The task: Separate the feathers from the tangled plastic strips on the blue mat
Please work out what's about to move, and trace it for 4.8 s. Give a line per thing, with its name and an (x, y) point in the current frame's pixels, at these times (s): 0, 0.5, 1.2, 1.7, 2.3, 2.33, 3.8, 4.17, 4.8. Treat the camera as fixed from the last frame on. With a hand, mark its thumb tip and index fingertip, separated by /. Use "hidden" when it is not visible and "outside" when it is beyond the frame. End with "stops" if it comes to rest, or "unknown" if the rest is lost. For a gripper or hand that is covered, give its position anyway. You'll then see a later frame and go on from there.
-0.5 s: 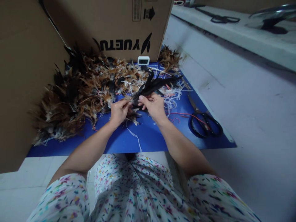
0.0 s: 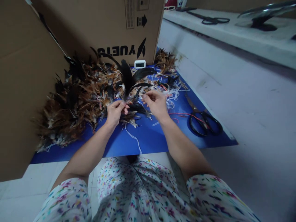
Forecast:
bunch of long black feathers: (129, 80) (118, 77) (115, 76) (114, 77) (113, 76) (113, 76) (117, 77) (123, 79) (123, 78)
curved black feather: hidden (137, 96) (137, 96) (137, 96) (137, 96) (137, 96) (137, 96) (137, 96) (141, 101)
white plastic strip: (135, 138) (135, 138) (135, 138) (135, 138) (144, 136) (144, 135) (161, 120) stops
small brown and white feather: hidden (130, 118) (130, 118) (129, 118) (134, 111) (134, 111) (175, 76) hidden hidden
left hand: (127, 100)/(126, 104) (123, 96)/(122, 101) (120, 95)/(120, 100) (120, 95)/(119, 100) (119, 94)/(119, 99) (119, 94)/(119, 99) (122, 95)/(121, 101) (126, 99)/(124, 103) (125, 98)/(122, 102)
right hand: (142, 95)/(143, 98) (142, 111)/(142, 111) (144, 105)/(143, 106) (132, 120)/(131, 119) (137, 114)/(135, 114) (137, 114)/(136, 114) (174, 81)/(173, 84) (172, 88)/(171, 89) (149, 106)/(150, 106)

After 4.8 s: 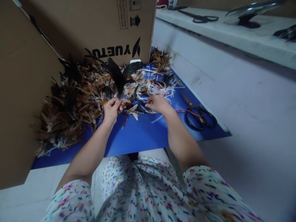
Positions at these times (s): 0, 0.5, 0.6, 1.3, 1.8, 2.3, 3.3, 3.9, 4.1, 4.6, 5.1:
bunch of long black feathers: (120, 78) (120, 79) (120, 79) (126, 80) (128, 81) (128, 80) (140, 85) (142, 87) stops
curved black feather: (138, 101) (142, 97) (143, 94) (156, 80) (164, 80) (162, 82) (143, 99) (142, 99) (143, 98) (145, 96) hidden
left hand: (123, 98)/(120, 102) (122, 98)/(121, 102) (123, 98)/(121, 102) (124, 101)/(123, 104) (124, 101)/(124, 105) (123, 102)/(124, 105) (127, 105)/(128, 110) (129, 105)/(129, 111) (129, 105)/(129, 110) stops
right hand: (147, 105)/(147, 105) (148, 102)/(146, 103) (148, 100)/(147, 101) (153, 85)/(156, 88) (156, 82)/(158, 84) (154, 81)/(156, 85) (143, 99)/(137, 96) (137, 101)/(133, 100) (140, 99)/(135, 99) (141, 101)/(134, 100) (135, 101)/(136, 99)

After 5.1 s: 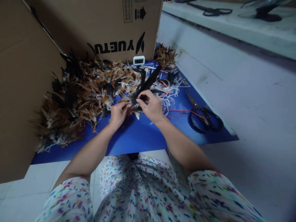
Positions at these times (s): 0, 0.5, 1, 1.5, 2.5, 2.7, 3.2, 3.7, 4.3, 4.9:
bunch of long black feathers: (145, 84) (143, 83) (134, 82) (128, 78) (124, 77) (123, 76) (123, 77) (125, 78) (124, 77) (123, 79)
tangle of white and red plastic strips: (168, 97) (168, 97) (168, 97) (168, 97) (165, 95) (166, 91) (165, 92) (167, 90) (169, 92) (167, 96)
left hand: (132, 104)/(132, 107) (133, 104)/(132, 107) (131, 101)/(129, 104) (128, 99)/(127, 102) (125, 96)/(124, 101) (125, 96)/(124, 101) (126, 97)/(124, 102) stops
right hand: (137, 99)/(138, 97) (136, 98)/(140, 97) (147, 85)/(150, 87) (162, 86)/(162, 86) (170, 90)/(171, 92) (169, 85)/(172, 86) (171, 86)/(172, 86) (192, 75)/(185, 75) (214, 74)/(211, 64) (175, 102)/(176, 103)

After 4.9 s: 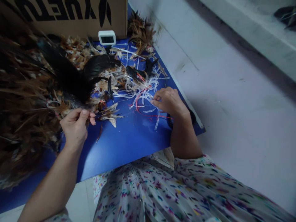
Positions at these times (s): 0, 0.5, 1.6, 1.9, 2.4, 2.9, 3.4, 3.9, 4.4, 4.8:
bunch of long black feathers: (79, 83) (78, 82) (75, 78) (74, 79) (74, 78) (67, 77) (65, 77) (60, 76) (49, 74) (41, 72)
tangle of white and red plastic strips: (144, 94) (145, 93) (143, 100) (141, 98) (142, 96) (140, 99) (144, 94) (147, 91) (141, 100) (141, 100)
left hand: (91, 109)/(91, 113) (91, 110)/(90, 113) (85, 108)/(87, 112) (85, 107)/(87, 112) (86, 106)/(87, 112) (82, 104)/(83, 110) (80, 105)/(83, 110) (77, 106)/(81, 110) (70, 102)/(75, 107) (66, 101)/(73, 106)
right hand: (154, 100)/(155, 101) (156, 95)/(156, 96) (127, 91)/(126, 93) (133, 79)/(135, 83) (151, 72)/(149, 78) (132, 93)/(128, 91) (132, 92)/(130, 92) (136, 93)/(132, 92) (99, 92)/(102, 90) (100, 83)/(101, 86)

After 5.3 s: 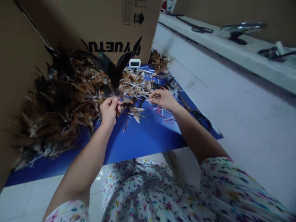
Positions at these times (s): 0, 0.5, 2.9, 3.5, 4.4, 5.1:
bunch of long black feathers: (115, 74) (133, 86) (123, 85) (126, 85) (128, 86) (129, 84)
light brown feather tuft: hidden hidden (163, 80) (156, 101) stops
left hand: (119, 94)/(119, 100) (133, 104)/(130, 109) (129, 100)/(129, 105) stops
right hand: (150, 100)/(150, 98) (156, 101)/(157, 95) (162, 68)/(166, 68) (169, 78)/(168, 79) (167, 74)/(168, 75) (188, 32)/(191, 35)

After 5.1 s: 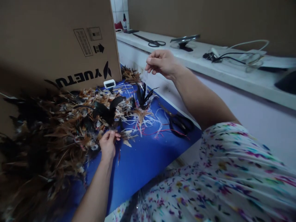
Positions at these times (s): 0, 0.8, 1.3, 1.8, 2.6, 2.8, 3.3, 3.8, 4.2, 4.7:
tangle of white and red plastic strips: (146, 123) (144, 128) (149, 130) (149, 130) (156, 127) stops
right hand: (144, 61)/(148, 63) (149, 127)/(150, 128) (158, 119)/(156, 118) unknown

